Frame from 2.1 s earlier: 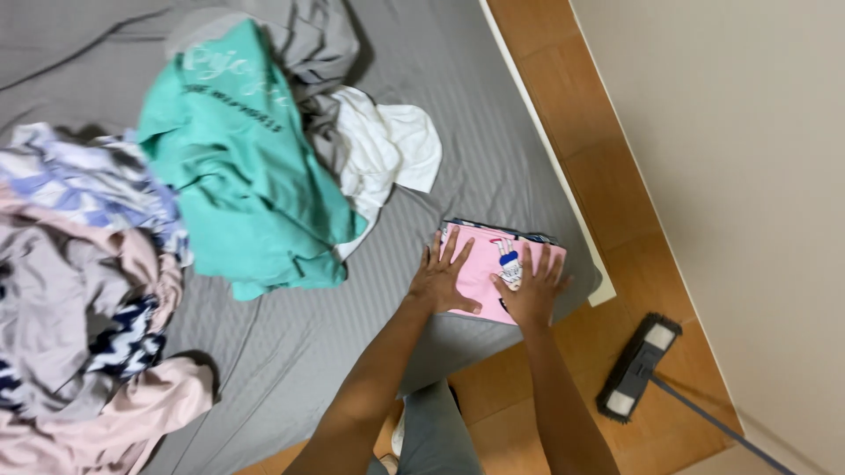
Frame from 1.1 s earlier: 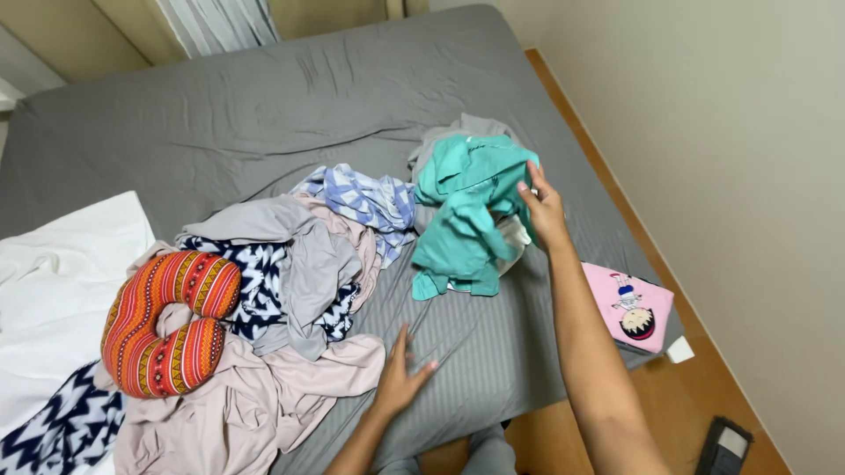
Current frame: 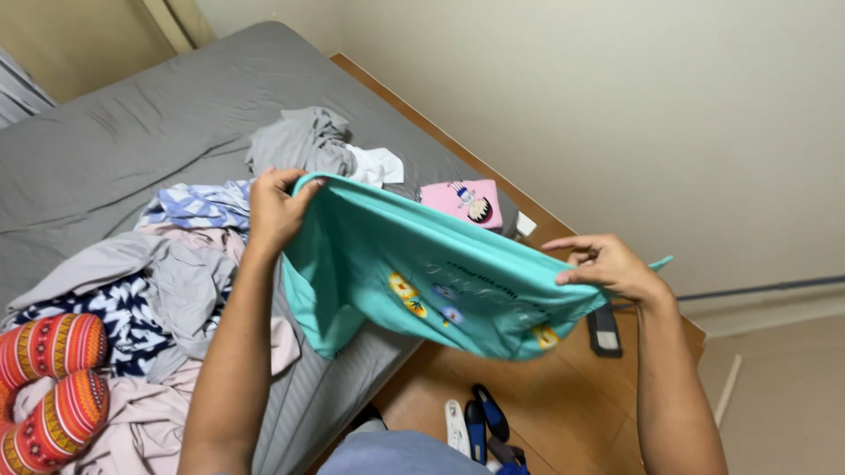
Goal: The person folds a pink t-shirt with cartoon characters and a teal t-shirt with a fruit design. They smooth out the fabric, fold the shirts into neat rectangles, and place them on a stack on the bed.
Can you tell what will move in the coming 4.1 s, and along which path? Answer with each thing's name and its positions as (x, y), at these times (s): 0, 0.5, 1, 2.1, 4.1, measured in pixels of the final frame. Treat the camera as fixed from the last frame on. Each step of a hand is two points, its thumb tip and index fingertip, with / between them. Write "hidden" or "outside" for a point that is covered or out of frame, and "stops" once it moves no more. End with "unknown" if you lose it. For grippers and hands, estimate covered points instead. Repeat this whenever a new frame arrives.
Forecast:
teal printed t-shirt with lettering: (429, 277) (437, 288) (429, 310) (418, 260) (389, 172)
left hand: (320, 182)/(316, 184) (301, 242)/(284, 241) (221, 246)/(213, 246) (415, 209)/(437, 190) (343, 337)/(355, 340)
right hand: (562, 274)/(551, 242) (634, 312)/(641, 310) (653, 254)/(657, 255) (423, 259)/(434, 248) (183, 67)/(157, 52)

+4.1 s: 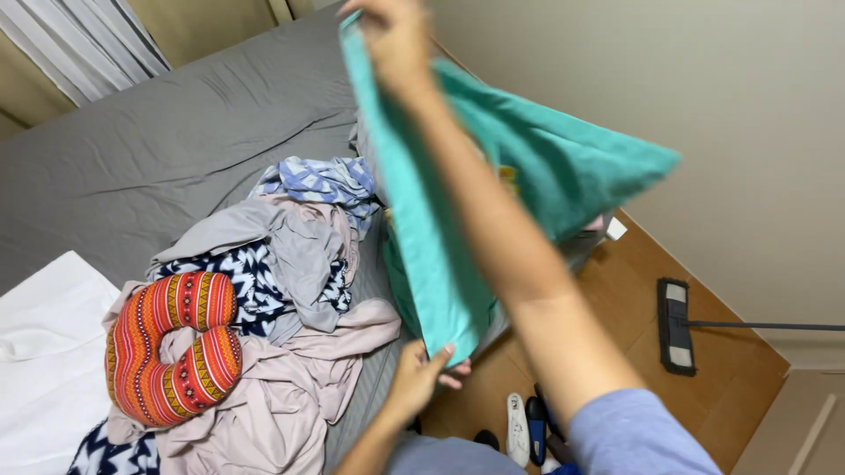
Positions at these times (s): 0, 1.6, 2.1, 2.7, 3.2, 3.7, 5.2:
teal printed t-shirt with lettering: (495, 178) (531, 357) (486, 325) (489, 295) (484, 257) (501, 286) (519, 319)
crumpled teal garment: (396, 277) (396, 277) (394, 223) (422, 171) stops
right hand: (323, 62)/(304, 46) (458, 302)/(457, 302) (400, 188)/(401, 186) (465, 280)/(449, 253) (594, 360)/(528, 338) (635, 382)/(618, 383) (674, 379)/(665, 371)

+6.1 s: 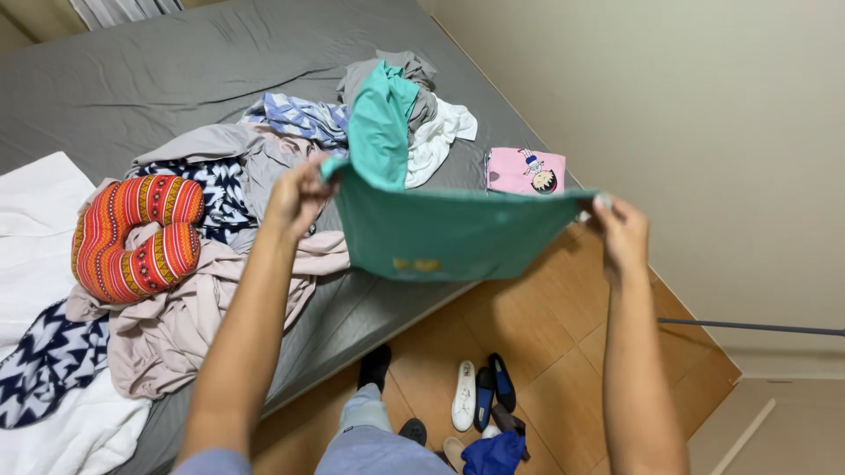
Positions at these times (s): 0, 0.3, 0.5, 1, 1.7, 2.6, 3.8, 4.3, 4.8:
teal printed t-shirt with lettering: (449, 234) (448, 118) (441, 109) (404, 235) (401, 320) (415, 263) (403, 270) (409, 262) (440, 230)
left hand: (311, 167)/(327, 158) (236, 16)/(270, 4) (203, 105)/(232, 82) (300, 320)/(301, 305) (291, 395)/(297, 386) (354, 233)/(352, 229) (366, 224)/(361, 226) (367, 218)/(366, 219) (366, 194)/(366, 189)
right hand: (599, 203)/(591, 197) (702, 87)/(692, 82) (734, 172)/(722, 163) (524, 340)/(520, 333) (499, 392)/(499, 387) (530, 276)/(529, 277) (493, 262)/(492, 264) (499, 259)/(498, 261) (560, 253)/(562, 250)

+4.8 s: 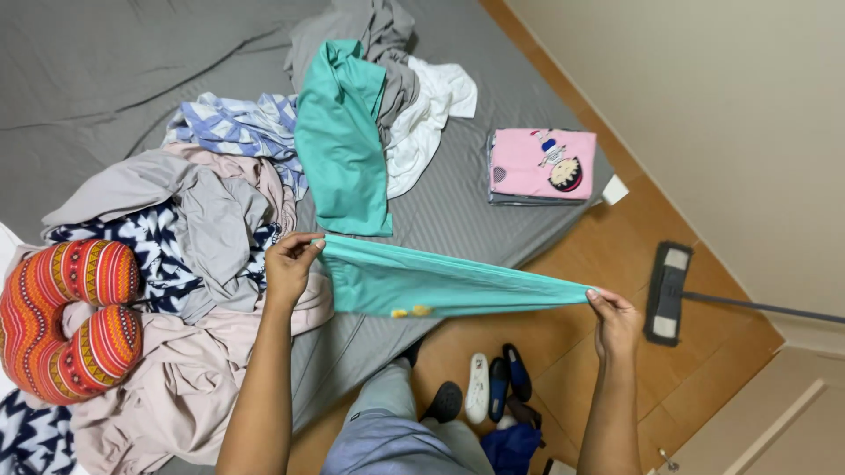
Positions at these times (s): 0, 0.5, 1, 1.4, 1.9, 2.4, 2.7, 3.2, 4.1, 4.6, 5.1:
teal printed t-shirt with lettering: (429, 281) (487, 340) (460, 446) outside (370, 388) (543, 416) (564, 449) outside (350, 310) (366, 282) (372, 337)
left hand: (322, 245)/(321, 237) (294, 299)/(295, 293) (224, 366)/(224, 350) (390, 430)/(392, 400) (271, 402)/(273, 352) (394, 419)/(395, 396) (393, 424)/(390, 415) outside (199, 197)/(190, 187) (264, 335)/(260, 326) (297, 405)/(292, 402)
right hand: (592, 295)/(594, 289) (726, 366)/(740, 367) (771, 423)/(793, 436) (397, 408)/(417, 350) (522, 354)/(532, 346) (759, 418)/(788, 406) (803, 419)/(821, 415) (703, 420)/(701, 394) (560, 244)/(557, 231) (502, 382)/(503, 370) (443, 439)/(443, 433)

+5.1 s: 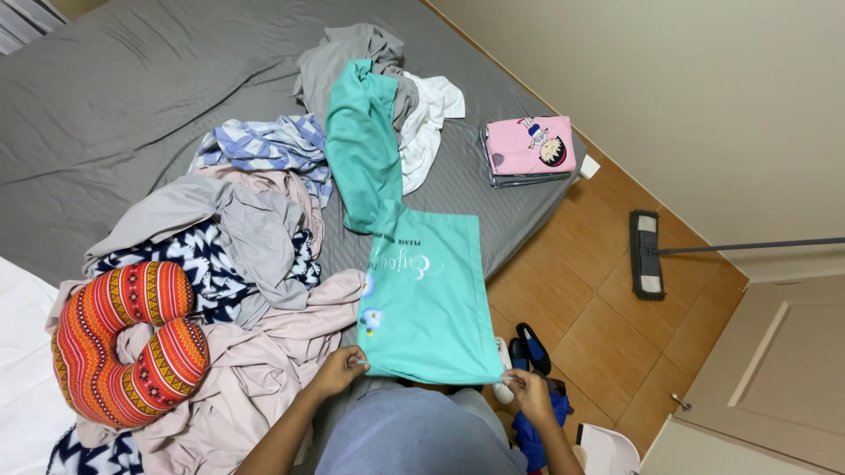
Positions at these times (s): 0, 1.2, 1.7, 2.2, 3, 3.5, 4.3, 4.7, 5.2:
teal printed t-shirt with lettering: (425, 297) (416, 301) (416, 291) (419, 269) (423, 264) (425, 268) (444, 214) (424, 250) (413, 242)
left hand: (370, 365)/(364, 364) (387, 311)/(364, 287) (351, 364)/(345, 351) (359, 265)/(357, 267) (356, 221)/(357, 226) (366, 224)/(358, 230) (366, 229)/(371, 219) (373, 316)/(368, 297) (371, 279)/(357, 275)
right hand: (504, 377)/(503, 373) (495, 393)/(494, 390) (504, 345)/(501, 342) (491, 246)/(493, 243) (470, 229)/(472, 229) (467, 229)/(477, 228) (520, 221)/(522, 213) (511, 327)/(503, 309) (468, 293)/(469, 280)

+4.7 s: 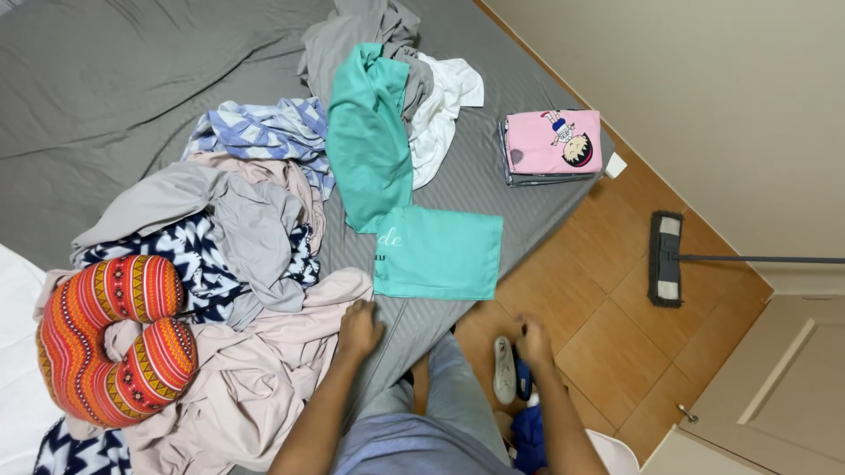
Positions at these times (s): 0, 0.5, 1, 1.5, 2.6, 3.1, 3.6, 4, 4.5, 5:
teal printed t-shirt with lettering: (438, 253) (427, 243) (409, 230) (406, 243) (409, 240) (426, 239) (426, 243) (427, 240) (425, 249) (450, 264)
left hand: (382, 320)/(378, 300) (380, 273)/(365, 267) (376, 281)/(366, 282) (373, 292)/(369, 298) (371, 223)/(367, 227) (368, 222)/(371, 227) (374, 220)/(372, 231) (374, 232)/(370, 241) (373, 289)/(367, 295) (367, 257)/(366, 243)
right hand: (522, 335)/(515, 317) (481, 297)/(481, 283) (366, 234)/(355, 233) (390, 245)/(379, 241) (460, 215)/(466, 211) (485, 232)/(489, 236) (489, 227)/(488, 231) (489, 237)/(496, 242) (476, 291)/(477, 294) (539, 256)/(541, 242)

